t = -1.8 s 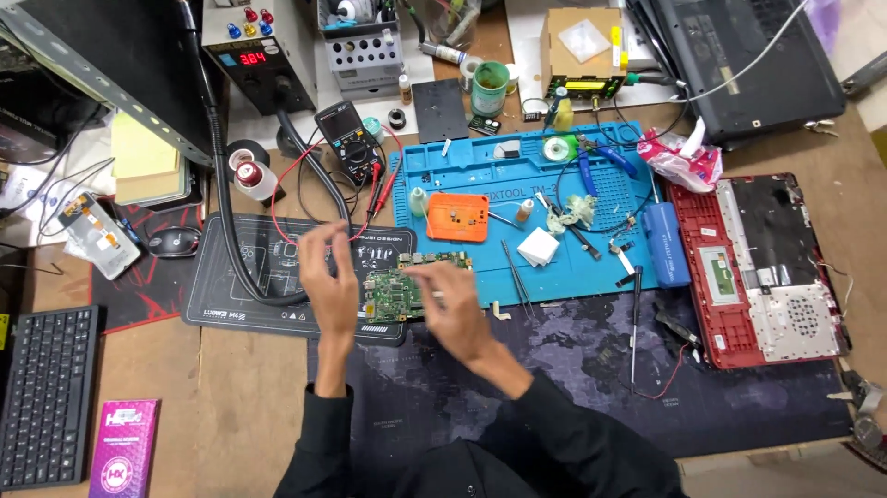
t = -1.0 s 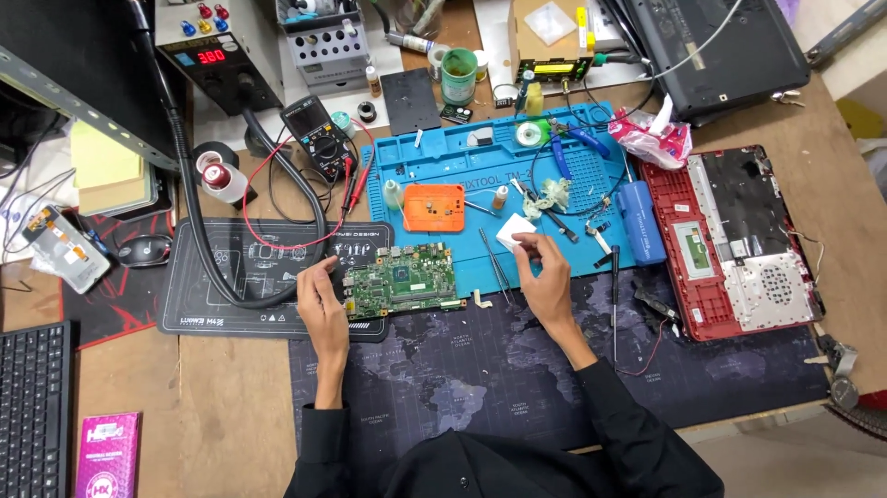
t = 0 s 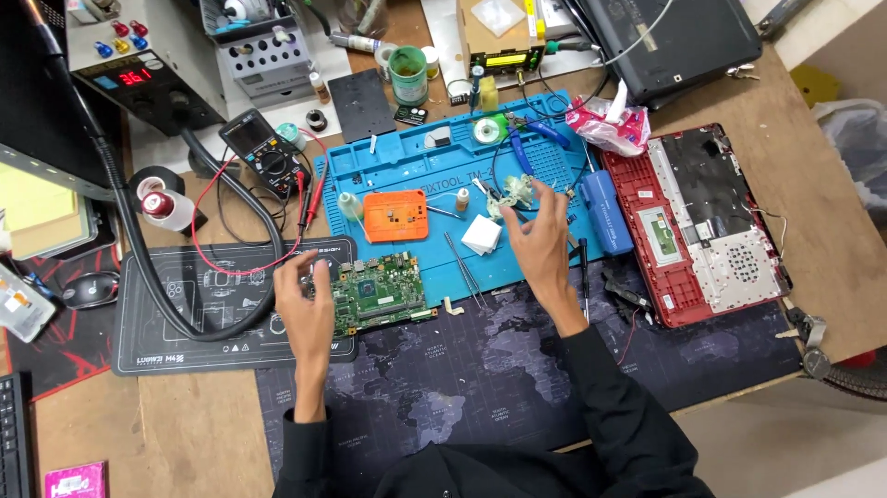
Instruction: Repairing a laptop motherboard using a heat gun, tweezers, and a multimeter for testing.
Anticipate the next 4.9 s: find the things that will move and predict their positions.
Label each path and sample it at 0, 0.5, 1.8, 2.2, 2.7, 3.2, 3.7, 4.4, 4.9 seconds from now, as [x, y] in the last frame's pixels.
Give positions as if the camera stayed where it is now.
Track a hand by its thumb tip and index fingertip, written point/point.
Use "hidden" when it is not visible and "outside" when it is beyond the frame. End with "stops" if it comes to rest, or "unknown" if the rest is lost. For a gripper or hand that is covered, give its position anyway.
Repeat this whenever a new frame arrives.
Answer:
crumpled pale green cloth: [514, 194] [509, 191] [417, 295] [419, 292] [422, 291] [417, 286] [401, 260] [396, 272] [400, 273]
pale green squeeze bottle: [351, 206] [351, 206] [375, 309] [381, 306] [383, 303] [380, 298] [341, 229] [347, 209] [353, 211]
left hand: [320, 265]/[317, 254] [368, 208]/[333, 192] [376, 326]/[376, 293] [372, 324]/[373, 292] [367, 322]/[375, 293] [368, 313]/[373, 284] [349, 237]/[340, 215] [356, 215]/[344, 194] [349, 224]/[337, 191]
right hand: [506, 207]/[533, 184] [503, 196]/[521, 177] [417, 295]/[408, 277] [415, 294]/[409, 280] [417, 295]/[411, 281] [406, 291]/[400, 274] [407, 260]/[404, 247] [403, 278]/[393, 266] [405, 275]/[401, 280]

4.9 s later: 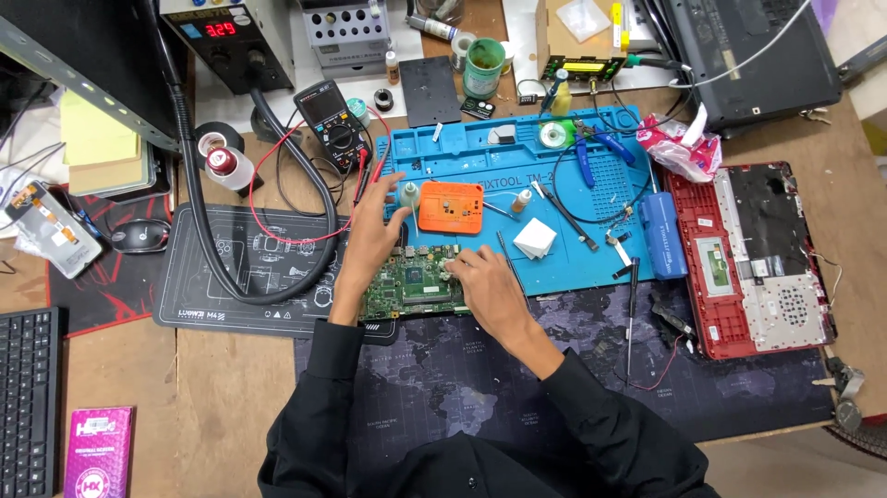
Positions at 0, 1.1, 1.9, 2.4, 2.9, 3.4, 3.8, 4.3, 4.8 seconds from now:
left hand: [410, 209]/[404, 175] [376, 269]/[378, 272] stops
right hand: [457, 269]/[450, 272] [455, 267]/[453, 270] [463, 276]/[457, 280] [461, 271]/[458, 269] [452, 274]/[451, 270] [438, 269]/[440, 267] [442, 268]/[446, 269] [448, 268]/[451, 269] [451, 272]/[451, 271]

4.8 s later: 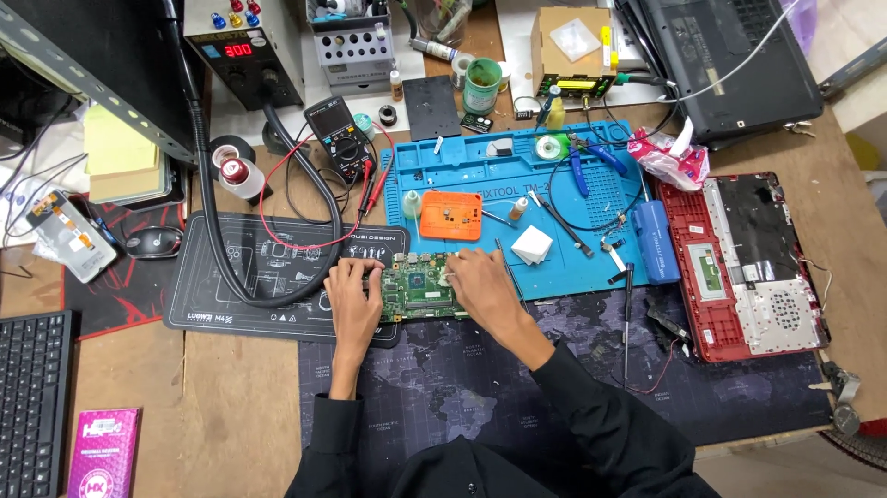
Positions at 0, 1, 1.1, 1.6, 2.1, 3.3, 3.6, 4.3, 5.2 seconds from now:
green laptop motherboard: [416, 286] [416, 287] [415, 287] [423, 288] [423, 288] [421, 294] [468, 288] [444, 289] [432, 289]
crumpled pale green cloth: [446, 274] [433, 267] [437, 267] [493, 263] [552, 215] stops
left hand: [379, 271]/[381, 275] [377, 270]/[379, 274] [377, 271]/[378, 275] [377, 272]/[379, 274] [377, 272]/[380, 273] [368, 280]/[378, 276] [421, 293]/[424, 265] [371, 272]/[376, 254] [360, 283]/[372, 269]
right hand: [449, 276]/[449, 275] [432, 267]/[438, 268] [437, 269]/[441, 270] [511, 255]/[510, 251] [563, 229]/[572, 202] [388, 368]/[391, 324] [467, 311]/[469, 284] [504, 305]/[508, 288] [489, 314]/[495, 287]

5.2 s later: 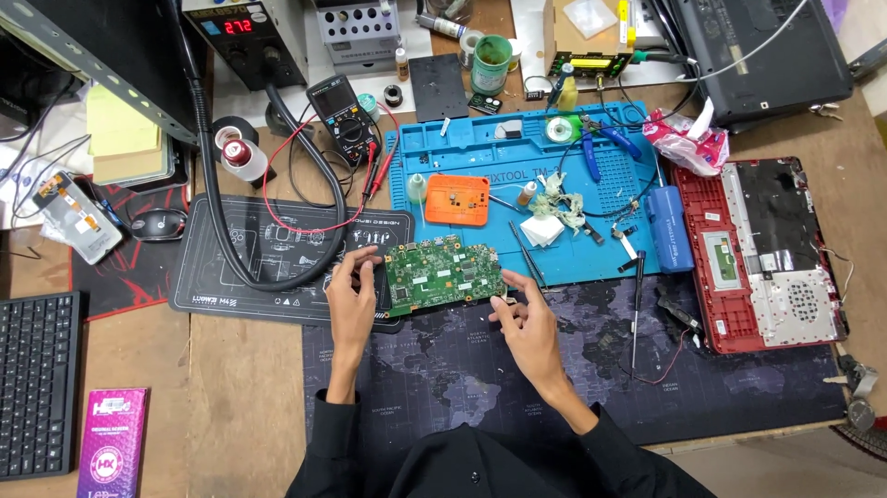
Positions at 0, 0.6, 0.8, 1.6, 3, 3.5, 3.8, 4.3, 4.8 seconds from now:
left hand: [367, 267]/[379, 253] [379, 251]/[391, 237] [388, 250]/[395, 240] [386, 249]/[391, 246] [376, 257]/[387, 242] stops
right hand: [497, 300]/[503, 273] [544, 283]/[542, 266] [549, 273]/[540, 261] [533, 272]/[525, 265] [481, 302]/[498, 269] [481, 305]/[495, 272] [508, 280]/[510, 267] [522, 274]/[518, 266] [531, 226]/[550, 203]

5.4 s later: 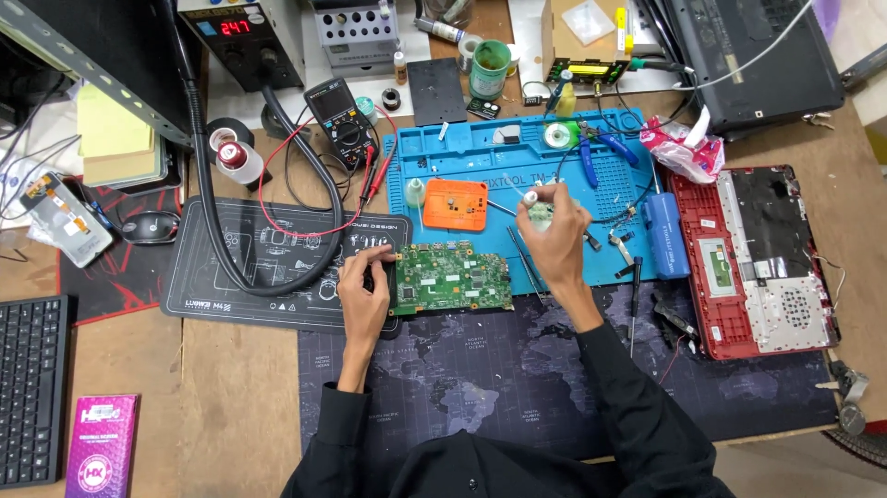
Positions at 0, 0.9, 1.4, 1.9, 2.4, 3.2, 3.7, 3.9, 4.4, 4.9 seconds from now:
green laptop motherboard: [449, 278] [431, 278] [432, 277] [433, 277] [449, 277] [437, 278] stops
small amber flux bottle: [534, 208] [449, 247] [441, 248] [449, 245] [525, 200] [516, 182] [512, 171] stops
left hand: [376, 264]/[392, 250] [379, 261]/[392, 247] [384, 261]/[396, 251] [384, 262]/[396, 251] [386, 263]/[399, 254] [356, 227]/[371, 216] [339, 150]/[308, 121] [344, 155]/[316, 130] [348, 156]/[324, 136] [348, 157]/[324, 134]
right hand: [519, 207]/[530, 198] [440, 251]/[437, 240] [435, 252]/[432, 240] [442, 252]/[443, 239] [515, 206]/[522, 195] [456, 170]/[456, 150] [348, 143]/[344, 132] [343, 138]/[343, 131] [341, 133]/[347, 133] [345, 129]/[352, 135]

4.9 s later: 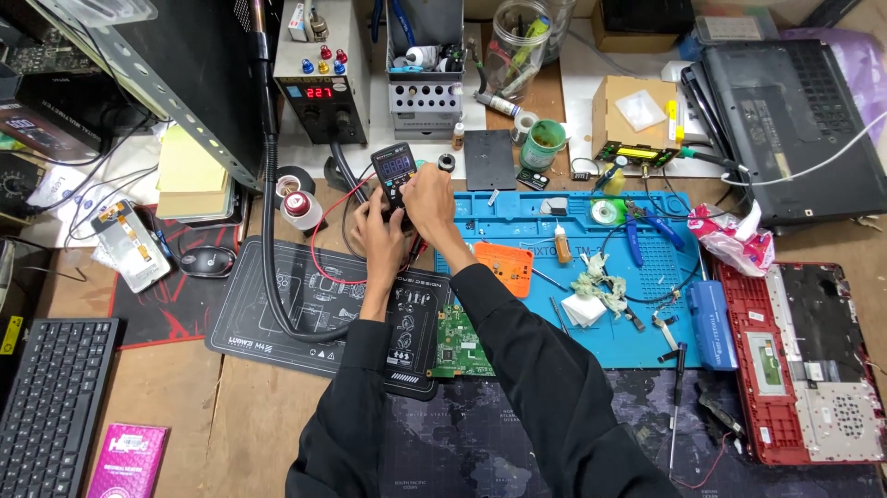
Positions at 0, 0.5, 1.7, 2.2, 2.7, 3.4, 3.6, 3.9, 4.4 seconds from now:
pale green squeeze bottle: [463, 254] [463, 254] [463, 254] [476, 227] [490, 214] [508, 198] stops
red and black test probes: [425, 232] [425, 232] [425, 232] [425, 232] [425, 232] [436, 227] [437, 223] stops
right hand: [403, 188]/[409, 193] [410, 184]/[418, 167] [416, 187]/[423, 183] [466, 233]/[466, 201] [484, 195]/[495, 154] [415, 247]/[413, 236] [417, 240]/[416, 228] [420, 239]/[423, 233] [433, 236]/[441, 210]

